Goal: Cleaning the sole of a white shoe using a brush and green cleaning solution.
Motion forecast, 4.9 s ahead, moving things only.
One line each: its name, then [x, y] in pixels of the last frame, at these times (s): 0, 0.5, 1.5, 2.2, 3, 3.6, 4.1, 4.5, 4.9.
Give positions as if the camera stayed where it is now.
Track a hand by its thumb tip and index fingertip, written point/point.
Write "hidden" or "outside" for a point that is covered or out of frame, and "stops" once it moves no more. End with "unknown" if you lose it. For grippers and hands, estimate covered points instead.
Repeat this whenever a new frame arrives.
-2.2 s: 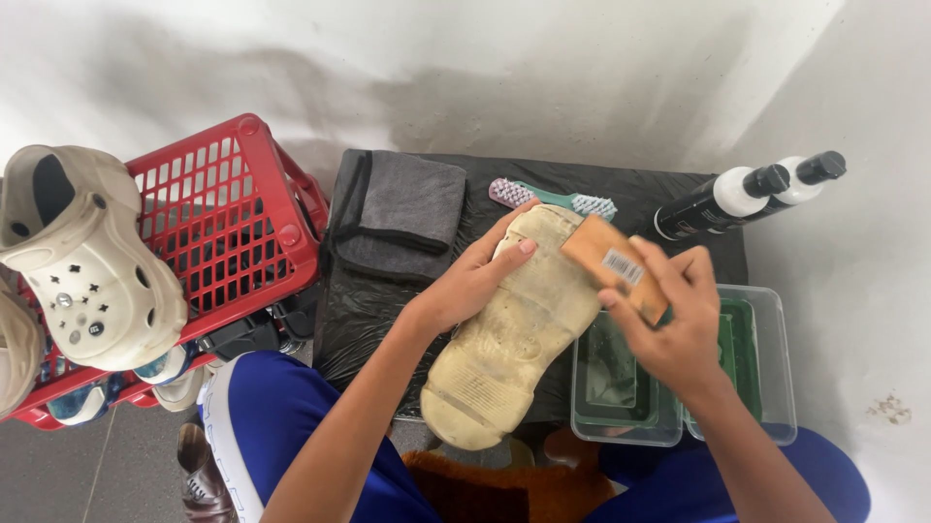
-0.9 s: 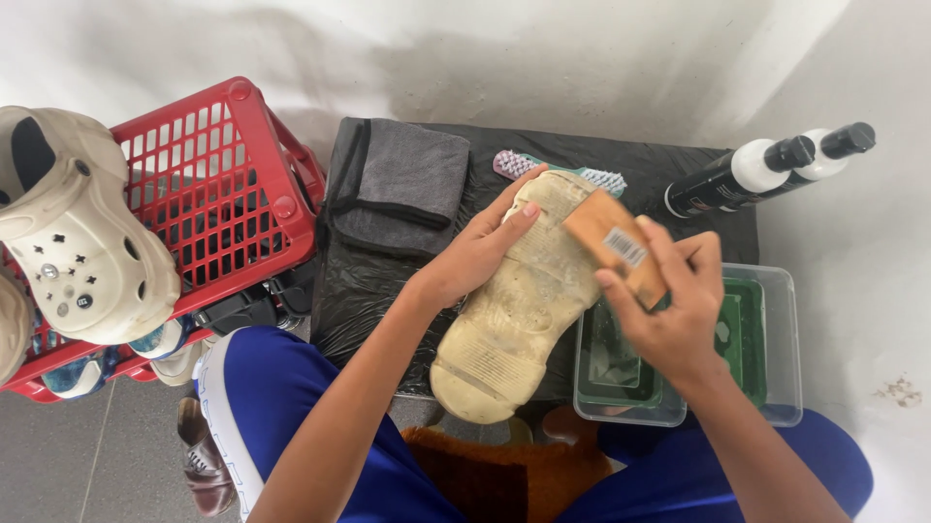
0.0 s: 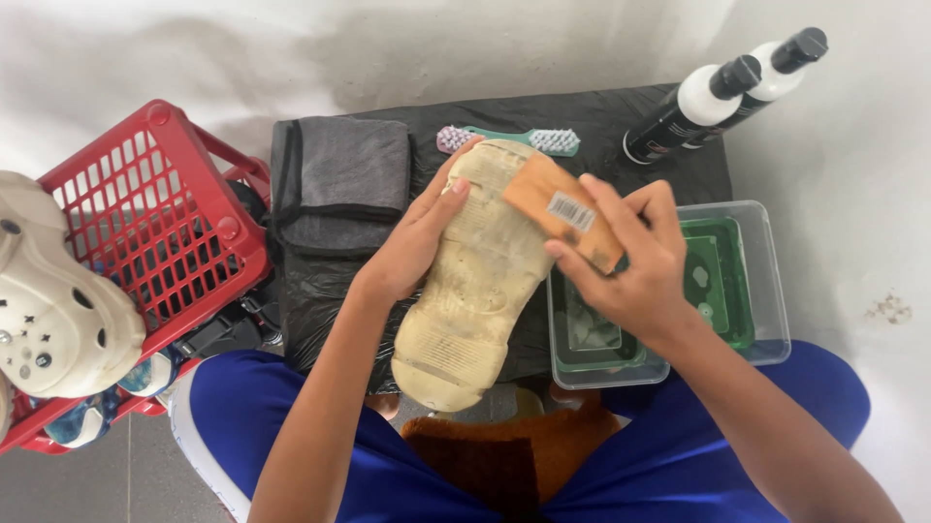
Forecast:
off-white clog with dirty sole: [477, 273] [476, 278] [461, 285] [466, 288] [459, 291] [460, 286] [468, 286] [467, 291] [461, 291]
wooden scrub brush with barcode: [564, 214] [570, 206] [536, 242] [562, 204] [522, 267] [567, 201] [565, 209] [553, 226] [546, 174]
left hand: [480, 183]/[496, 134] [484, 191]/[497, 135] [472, 195]/[486, 138] [463, 190]/[482, 141] [474, 187]/[491, 136] [467, 187]/[486, 135] [478, 208]/[476, 135] [448, 288]/[468, 173] [446, 293]/[467, 179]
right hand: [553, 239]/[590, 178] [560, 232]/[594, 171] [530, 275]/[550, 211] [549, 235]/[576, 168] [521, 289]/[537, 234] [560, 225]/[586, 164] [557, 236]/[589, 170] [543, 254]/[569, 185] [540, 203]/[559, 139]

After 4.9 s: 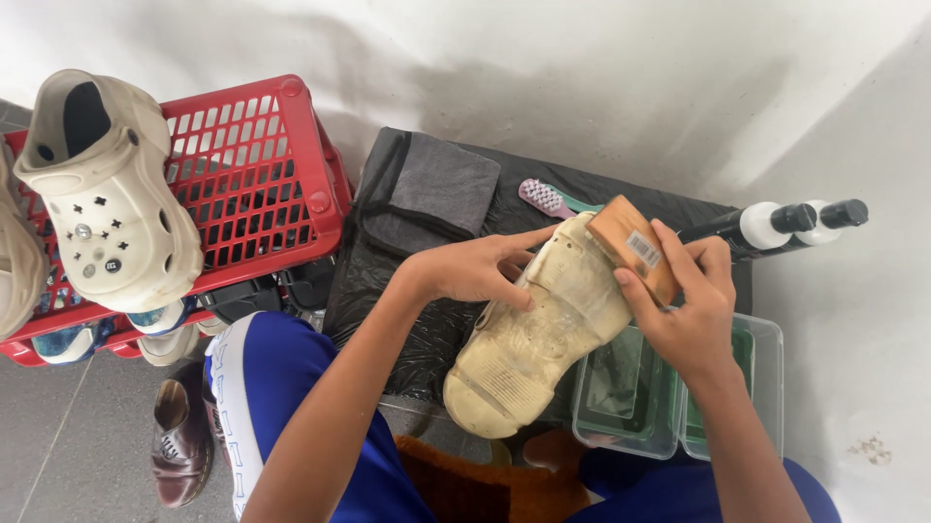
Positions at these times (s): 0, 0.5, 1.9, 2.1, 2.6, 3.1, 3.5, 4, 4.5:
wooden scrub brush with barcode: [637, 248] [600, 264] [608, 250] [578, 284] [581, 287] [619, 254] [626, 249] [610, 265] [634, 253]
right hand: [624, 270]/[659, 224] [587, 294]/[616, 239] [596, 278]/[625, 224] [571, 313]/[589, 259] [571, 316]/[594, 262] [605, 283]/[639, 229] [611, 278]/[646, 227] [596, 295]/[625, 245] [620, 280]/[655, 229]

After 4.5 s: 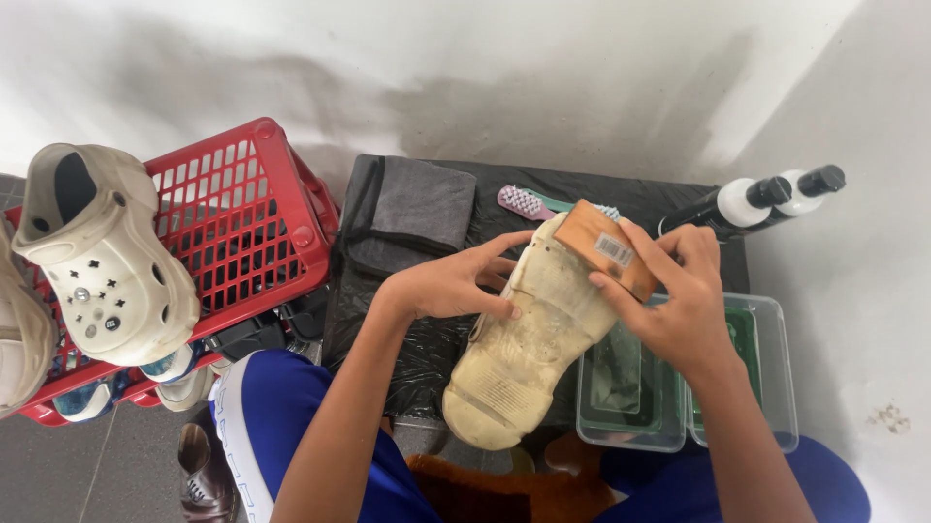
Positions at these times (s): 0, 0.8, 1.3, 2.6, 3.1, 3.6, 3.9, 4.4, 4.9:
wooden scrub brush with barcode: [608, 250] [586, 251] [582, 252] [571, 281] [573, 267] [555, 285] [558, 278] [551, 295] [576, 267]
left hand: [522, 328]/[540, 235] [516, 314]/[544, 238] [518, 313]/[539, 238] [520, 316]/[548, 238] [523, 314]/[552, 244] [517, 316]/[551, 241] [520, 317]/[554, 248] [512, 316]/[544, 237] [520, 314]/[548, 244]
right hand: [598, 278]/[624, 224] [574, 281]/[601, 229] [570, 281]/[595, 228] [559, 319]/[578, 254] [561, 293]/[584, 233] [547, 314]/[558, 254] [552, 306]/[563, 249] [542, 328]/[547, 263] [565, 291]/[589, 236]

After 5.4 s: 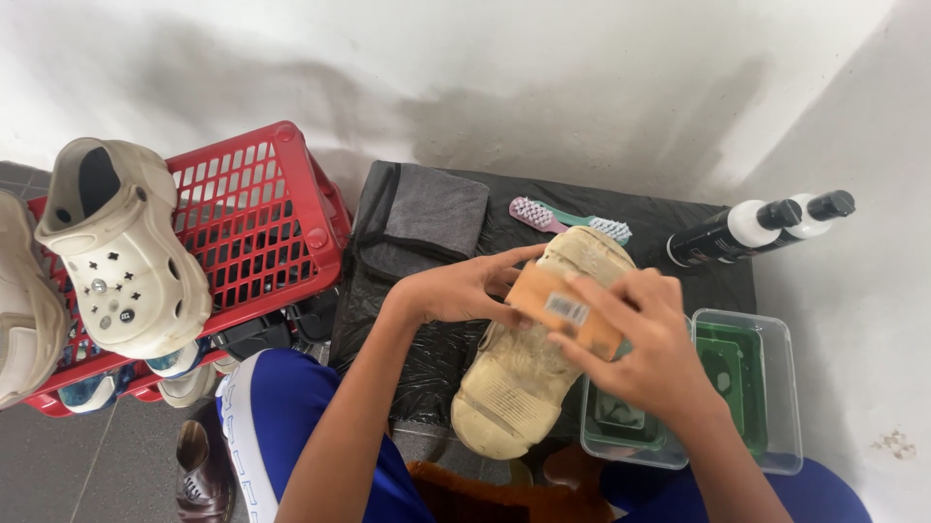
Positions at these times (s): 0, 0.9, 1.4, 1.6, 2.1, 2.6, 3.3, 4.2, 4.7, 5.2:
wooden scrub brush with barcode: [563, 309] [600, 283] [624, 285] [618, 277] [571, 311] [543, 339] [549, 333] [592, 306] [622, 260] [623, 252]
left hand: [523, 325]/[557, 246] [539, 343]/[556, 249] [526, 421]/[510, 276] [531, 414]/[519, 270] [518, 400]/[524, 269] [519, 408]/[524, 272] [515, 405]/[522, 271] [522, 416]/[525, 277] [522, 412]/[527, 279] [524, 410]/[537, 254]
right hand: [555, 341]/[570, 278] [587, 309]/[615, 256] [601, 306]/[642, 261] [597, 301]/[636, 257] [566, 332]/[584, 288] [536, 358]/[547, 315] [548, 357]/[552, 313] [583, 332]/[599, 281] [609, 287]/[638, 235] [605, 276]/[640, 230]

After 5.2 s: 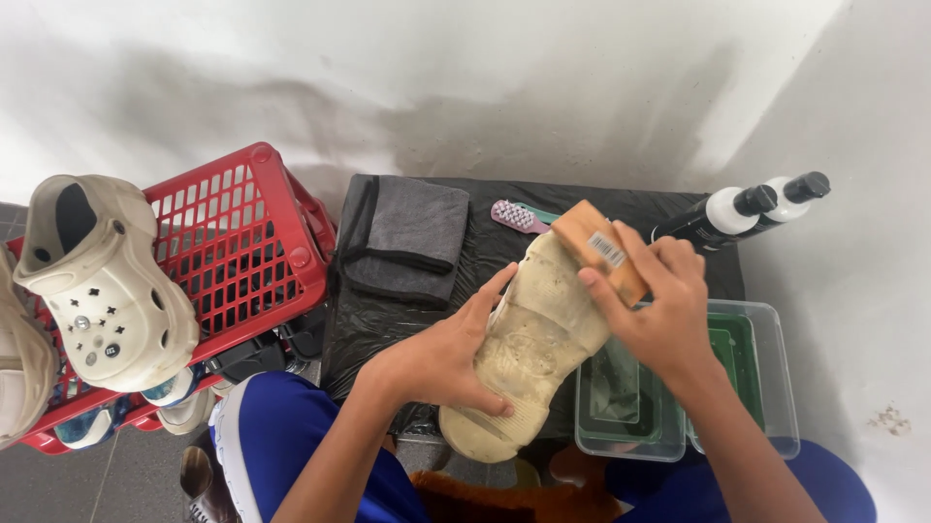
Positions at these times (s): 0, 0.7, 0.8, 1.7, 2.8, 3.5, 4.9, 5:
wooden scrub brush with barcode: [601, 251] [591, 260] [600, 249] [584, 270] [574, 259] [572, 264] [576, 269] [546, 302]
left hand: [510, 418]/[515, 260] [505, 420]/[514, 265] [507, 420]/[515, 265] [507, 420]/[512, 268] [504, 426]/[510, 271] [501, 423]/[506, 273] [505, 421]/[508, 274] [507, 421]/[510, 299]
right hand: [585, 276]/[616, 227] [577, 290]/[605, 237] [585, 277]/[615, 228] [571, 298]/[601, 246] [567, 288]/[587, 231] [564, 291]/[585, 234] [563, 295]/[585, 245] [542, 331]/[555, 275]

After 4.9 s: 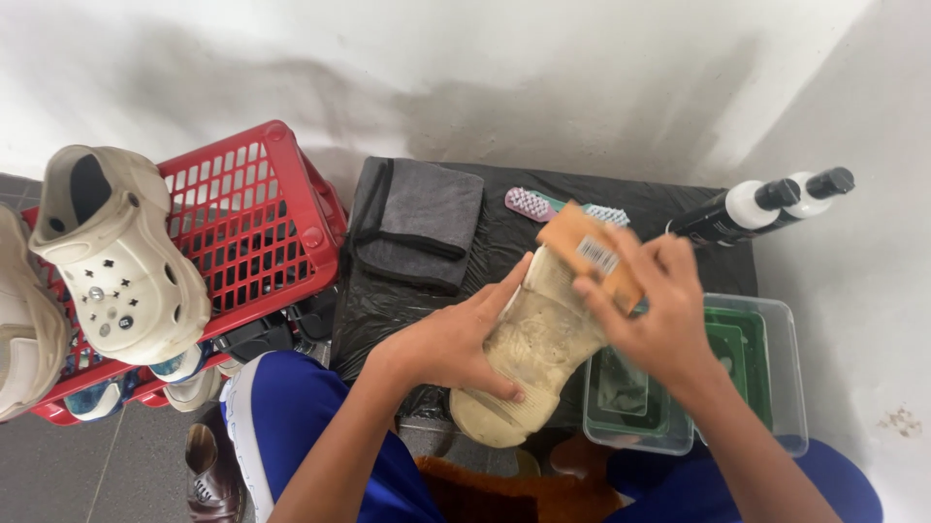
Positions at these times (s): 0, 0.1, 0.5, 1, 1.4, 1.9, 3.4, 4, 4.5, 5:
wooden scrub brush with barcode: [594, 257] [562, 289] [575, 279] [600, 246] [574, 281] [570, 282] [582, 276] [617, 246] [570, 296] [618, 251]
left hand: [518, 406]/[524, 261] [519, 406]/[525, 286] [519, 402]/[524, 263] [522, 407]/[527, 261] [520, 406]/[524, 270] [520, 406]/[523, 275] [524, 410]/[526, 262] [523, 413]/[528, 262] [528, 411]/[530, 279] [525, 414]/[528, 262]
right hand: [579, 283]/[604, 233] [557, 318]/[573, 262] [566, 307]/[584, 253] [588, 277]/[619, 226] [569, 306]/[591, 249] [562, 310]/[581, 255] [576, 306]/[594, 255] [609, 281]/[641, 228] [572, 326]/[588, 273] [608, 285]/[642, 236]

